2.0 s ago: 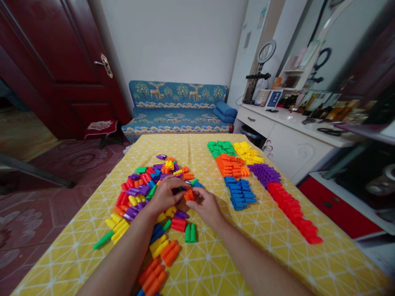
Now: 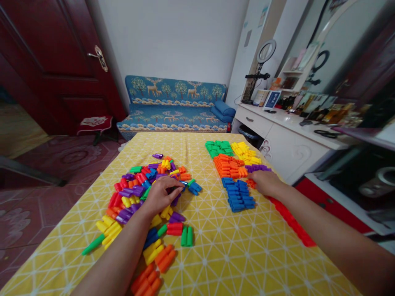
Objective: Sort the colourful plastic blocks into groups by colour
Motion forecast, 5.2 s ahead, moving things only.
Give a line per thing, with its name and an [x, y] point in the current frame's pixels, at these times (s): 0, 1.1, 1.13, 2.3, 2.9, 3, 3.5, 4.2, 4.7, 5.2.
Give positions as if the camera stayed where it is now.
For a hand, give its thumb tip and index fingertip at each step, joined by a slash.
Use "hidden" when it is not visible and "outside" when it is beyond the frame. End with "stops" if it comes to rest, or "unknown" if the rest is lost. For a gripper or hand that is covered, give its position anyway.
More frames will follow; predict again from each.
orange plastic block: [251, 183] [240, 165] [241, 165] [236, 162] hidden hidden hidden hidden hidden hidden
orange plastic block: [185, 176] [185, 176] [185, 176] [185, 176] [185, 176] [185, 176] [189, 180] [238, 166] stops
right hand: [253, 183]/[249, 183] [238, 166]/[239, 166] [238, 166]/[238, 166] [234, 166]/[231, 158] [193, 185]/[184, 174] [189, 183]/[180, 173] [191, 183]/[186, 178] [238, 169]/[233, 162] stops

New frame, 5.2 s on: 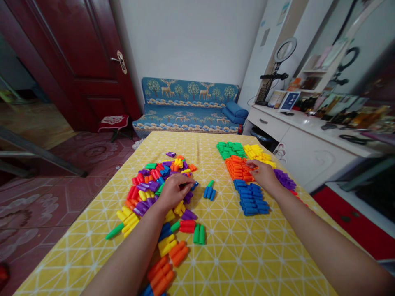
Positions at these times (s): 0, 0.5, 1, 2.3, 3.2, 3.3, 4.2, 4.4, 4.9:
blue triple block: [210, 193] [210, 193] [214, 202] [247, 179] hidden hidden hidden hidden hidden
single green peg block: [211, 183] [211, 183] [211, 183] [211, 183] [203, 193] [203, 192] [199, 195] hidden hidden
left hand: [192, 184]/[196, 184] [192, 185]/[195, 184] [192, 184]/[195, 184] [192, 184]/[195, 184] [181, 171]/[187, 167] [186, 175]/[190, 168] [195, 188]/[199, 186] [187, 187]/[195, 184] [185, 181]/[187, 181]
right hand: [252, 172]/[245, 165] [229, 182]/[221, 176] [220, 203]/[208, 205] [245, 180]/[238, 176] [205, 196]/[199, 182] [204, 193]/[202, 179] [195, 197]/[194, 187] [197, 194]/[194, 188] [197, 197]/[187, 187]

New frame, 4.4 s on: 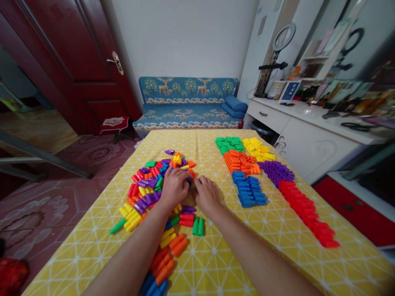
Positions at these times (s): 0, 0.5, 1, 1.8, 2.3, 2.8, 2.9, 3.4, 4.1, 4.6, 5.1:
single green peg block: hidden hidden hidden [207, 198] [207, 198] [207, 198] [207, 198] [207, 198] [207, 198] [207, 198] [198, 193]
blue plastic block: hidden hidden [194, 189] [257, 166] [260, 170] [260, 174] [261, 174] [260, 174] [247, 184] hidden hidden
left hand: [185, 182]/[193, 179] [183, 177]/[186, 177] [185, 176]/[189, 176] [185, 177]/[189, 176] [185, 177]/[189, 176] [185, 177]/[189, 176] [184, 177]/[188, 176] [185, 177]/[189, 176] [184, 178]/[188, 176] [184, 178]/[188, 177] [182, 170]/[186, 166]
right hand: [196, 189]/[193, 183] [196, 192]/[186, 183] [195, 194]/[193, 183] [257, 167]/[259, 162] [262, 167]/[264, 168] [261, 172]/[262, 169] [261, 172]/[263, 170] [260, 172]/[262, 168] [245, 188]/[241, 180] [231, 189]/[227, 182] [196, 182]/[192, 173]

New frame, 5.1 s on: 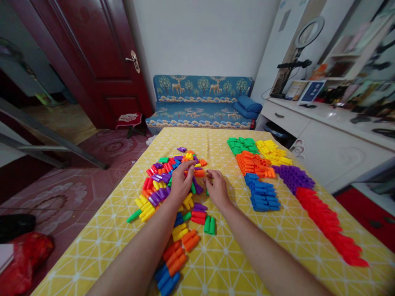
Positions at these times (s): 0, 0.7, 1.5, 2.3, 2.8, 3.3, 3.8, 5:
heap of mixed-colour blocks: [170, 183] [177, 183] [176, 187] [175, 187] [177, 186] [180, 185] [180, 182] [184, 180]
left hand: [195, 168]/[198, 165] [189, 151]/[184, 145] [193, 168]/[200, 167] [189, 201]/[187, 178] [189, 184]/[193, 174] [171, 158]/[173, 155] [182, 291]/[202, 237] [183, 170]/[177, 157]
right hand: [207, 181]/[204, 172] [207, 175]/[209, 170] [206, 174]/[213, 163] [201, 178]/[205, 166] [199, 178]/[202, 166] [200, 177]/[202, 165] [201, 175]/[204, 164] [209, 172]/[210, 165]

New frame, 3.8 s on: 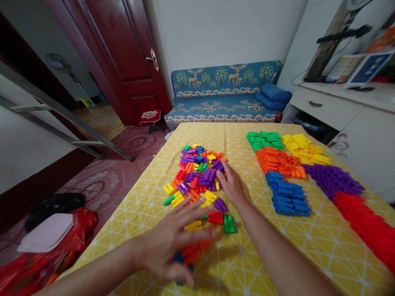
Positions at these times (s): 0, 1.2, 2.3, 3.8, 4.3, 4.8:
yellow plastic block: [210, 197] [210, 197] [210, 188] hidden hidden hidden
left hand: [196, 280]/[217, 232] [199, 165]/[194, 152] [205, 173]/[208, 166] stops
right hand: [218, 171]/[221, 160] [226, 168]/[227, 160] [210, 192]/[208, 183] unknown

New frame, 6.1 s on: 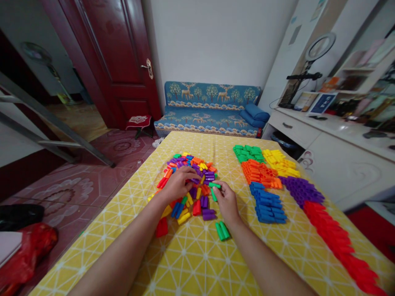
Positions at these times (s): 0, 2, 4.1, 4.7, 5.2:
small green peg blocks: [214, 189] [251, 155] hidden hidden hidden
green double block: [222, 231] [222, 231] [222, 231] [222, 231] [228, 212]
right hand: [213, 187]/[213, 183] [249, 158]/[249, 157] unknown

